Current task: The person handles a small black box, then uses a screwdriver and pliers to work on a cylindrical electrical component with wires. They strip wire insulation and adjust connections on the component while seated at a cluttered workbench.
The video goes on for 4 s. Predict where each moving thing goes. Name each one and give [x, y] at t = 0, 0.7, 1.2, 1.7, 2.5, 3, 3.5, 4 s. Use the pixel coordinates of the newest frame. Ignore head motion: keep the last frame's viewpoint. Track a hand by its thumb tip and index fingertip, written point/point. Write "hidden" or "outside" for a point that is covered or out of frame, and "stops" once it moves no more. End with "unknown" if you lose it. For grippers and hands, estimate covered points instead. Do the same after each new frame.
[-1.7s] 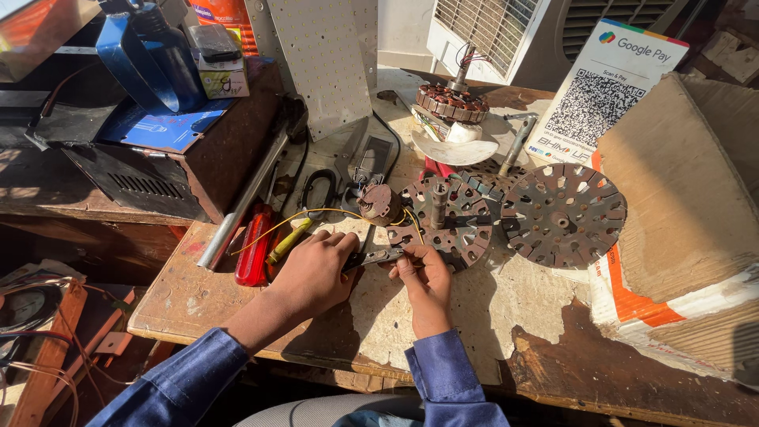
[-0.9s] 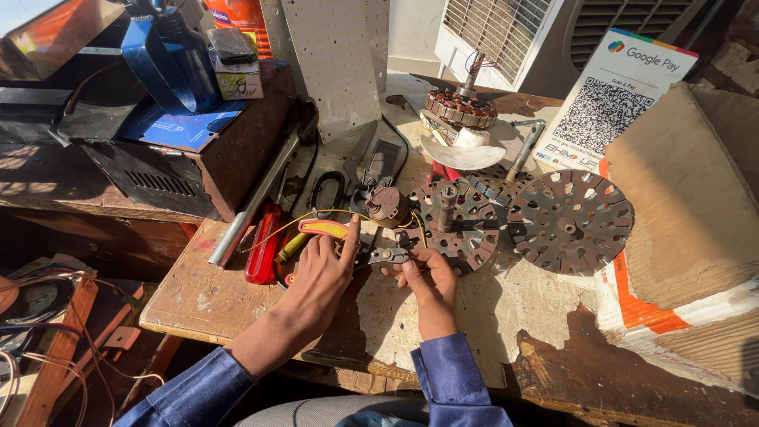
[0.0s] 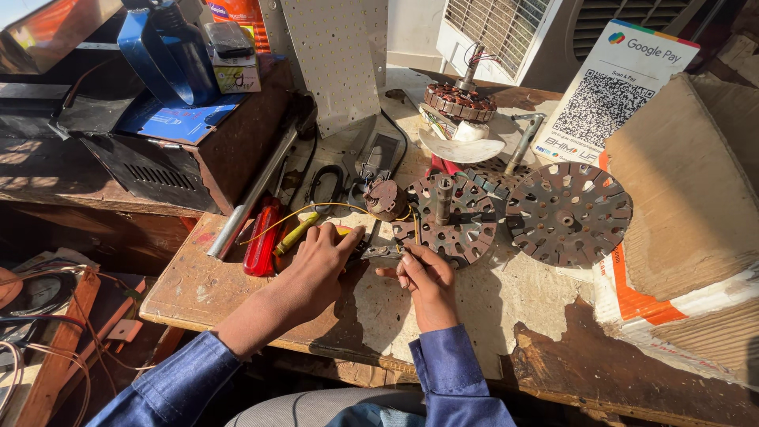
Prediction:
left hand: [356, 271]/[360, 224] [351, 266]/[363, 236] [362, 281]/[370, 233] [357, 270]/[353, 239] [340, 280]/[348, 214] [360, 265]/[347, 211] [340, 274]/[366, 217] [344, 286]/[368, 230]
right hand: [408, 258]/[400, 250] [415, 255]/[406, 245] [418, 255]/[413, 244] [420, 253]/[414, 241] [415, 254]/[409, 250] [405, 254]/[401, 256] [418, 250]/[413, 246] [413, 254]/[408, 250]

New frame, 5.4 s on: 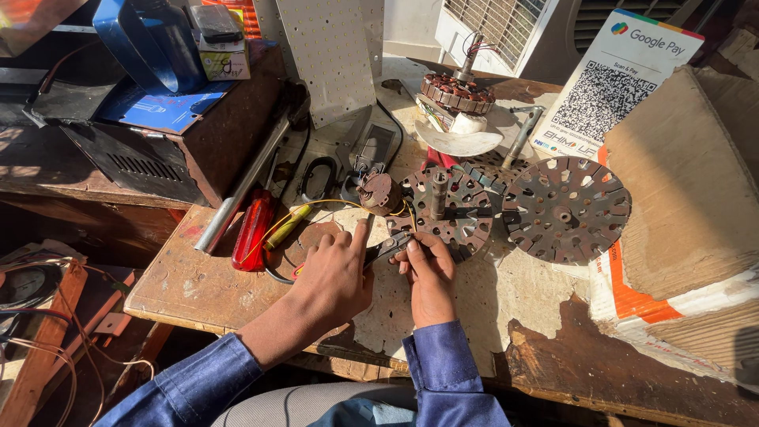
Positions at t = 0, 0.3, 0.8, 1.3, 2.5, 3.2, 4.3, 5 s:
wire stripper pliers with red and yellow handles: [369, 255] [371, 265] [379, 264] [383, 247] [357, 246] [355, 233] [319, 247] [357, 229]
small rusty cylindrical motor with yellow wires: [378, 192] [377, 194] [380, 195] [381, 200] [378, 206] [371, 208] stops
left hand: [360, 277]/[355, 229] [364, 284]/[358, 251] [377, 282]/[364, 258] [369, 272]/[355, 221] [376, 289]/[350, 201] [373, 259]/[319, 203] [335, 280]/[334, 220] [338, 272]/[350, 212]
right hand: [413, 244]/[409, 239] [403, 252]/[408, 245] [398, 256]/[415, 266] [401, 248]/[407, 255] [402, 244]/[400, 249] [378, 248]/[391, 253] [400, 246]/[399, 233] [378, 252]/[382, 250]

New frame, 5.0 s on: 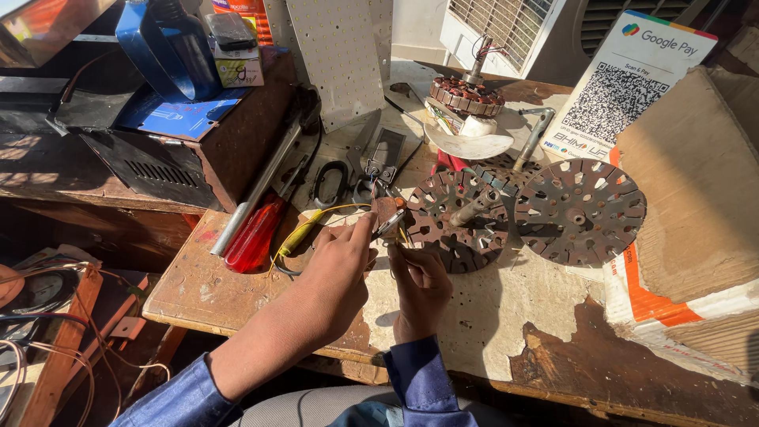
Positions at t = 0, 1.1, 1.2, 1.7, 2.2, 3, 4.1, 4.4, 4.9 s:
wire stripper pliers with red and yellow handles: [375, 234] [368, 251] [370, 251] [367, 252] [363, 251] [370, 252] stops
left hand: [356, 277]/[368, 217] [349, 282]/[364, 240] [349, 284]/[363, 244] [343, 286]/[361, 245] [350, 290]/[362, 246] [363, 275]/[370, 236] [370, 271]/[364, 246] [372, 266]/[361, 251] [380, 274]/[361, 257]
right hand: [394, 256]/[398, 255] [398, 257]/[403, 253] [398, 257]/[404, 250] [412, 251]/[408, 249] [406, 255]/[405, 251] stops

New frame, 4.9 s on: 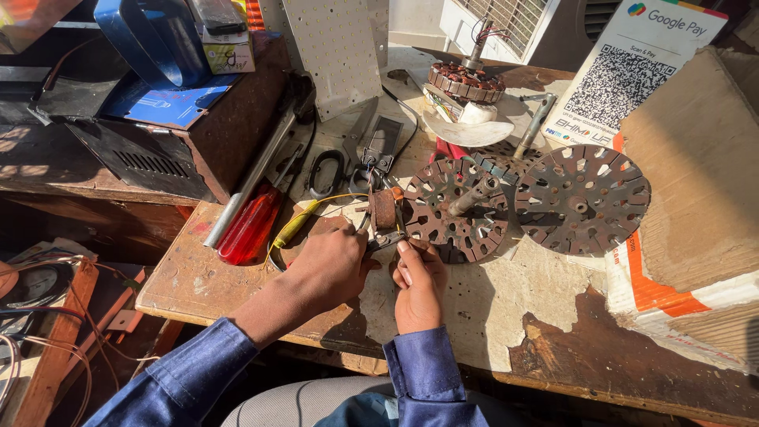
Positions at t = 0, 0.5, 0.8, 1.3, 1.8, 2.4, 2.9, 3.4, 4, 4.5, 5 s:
wire stripper pliers with red and yellow handles: [371, 244] [365, 254] [361, 254] [350, 247] [360, 251] [352, 244] [350, 245] [342, 231] [333, 222] [340, 227] [347, 229]
left hand: [376, 265]/[356, 249] [376, 280]/[384, 226] [370, 283]/[388, 226] [364, 265]/[350, 219] [362, 266]/[364, 226] [336, 264]/[380, 199] [328, 264]/[352, 205] [325, 268]/[345, 191] [318, 257]/[331, 191] [326, 253]/[351, 189] [336, 256]/[354, 197]
right hand: [404, 246]/[409, 248] [399, 258]/[409, 246] [396, 253]/[406, 247] [396, 257]/[405, 244] [402, 263]/[412, 243] [400, 261]/[413, 238] [395, 263]/[404, 240] [399, 252]/[407, 236] [407, 240]/[404, 234] [410, 241]/[405, 232] [403, 244]/[399, 232]

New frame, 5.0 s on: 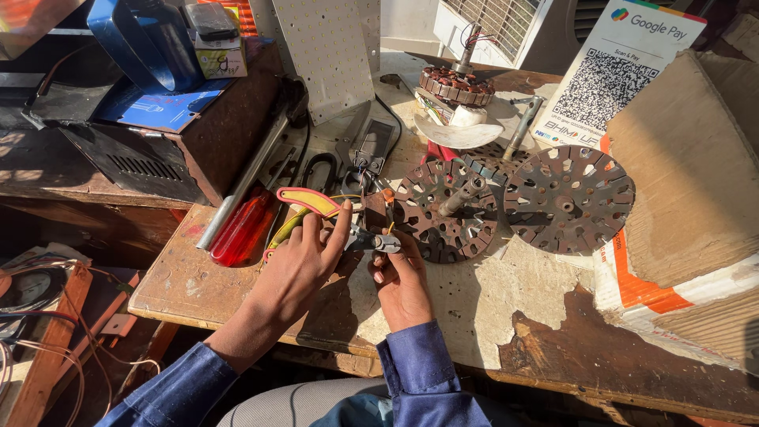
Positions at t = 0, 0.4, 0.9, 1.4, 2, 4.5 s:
wire stripper pliers with red and yellow handles: [338, 229] [329, 222] [315, 220] [317, 227] [300, 236] [300, 236]
left hand: [328, 257]/[344, 198] [328, 252]/[344, 190] [295, 254]/[319, 190] [331, 251]/[305, 192] [388, 243]/[385, 229] [419, 298]/[426, 276]
right hand: [394, 244]/[391, 233] [400, 244]/[394, 239] [399, 241]/[395, 240] [403, 237]/[394, 231] [400, 239]/[395, 220] [367, 244]/[376, 204]

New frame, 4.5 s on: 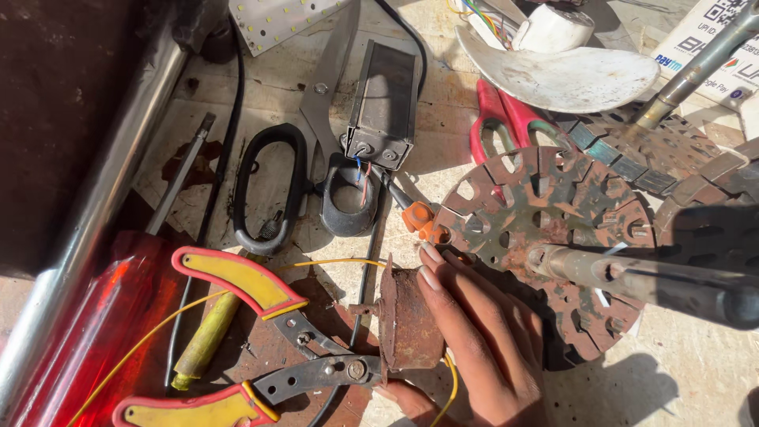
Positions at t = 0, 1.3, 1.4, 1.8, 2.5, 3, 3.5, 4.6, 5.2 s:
small rusty cylindrical motor with yellow wires: [409, 318] [423, 291] [426, 290] [429, 297] [420, 347] [405, 338] [405, 298] [488, 316] outside
left hand: outside/[527, 426] [446, 380]/[457, 322] [444, 384]/[456, 328] [447, 394]/[465, 355] [406, 361]/[404, 332] [195, 354]/[194, 271] [284, 260]/[276, 242] [429, 391]/[630, 379] unknown
right hand: [402, 370]/[418, 285] [506, 339]/[507, 318] [509, 339]/[506, 320] [514, 334]/[511, 320] [435, 366]/[471, 272] [415, 385]/[442, 298] [443, 327]/[451, 293] [490, 349]/[465, 310] [490, 362]/[486, 314]

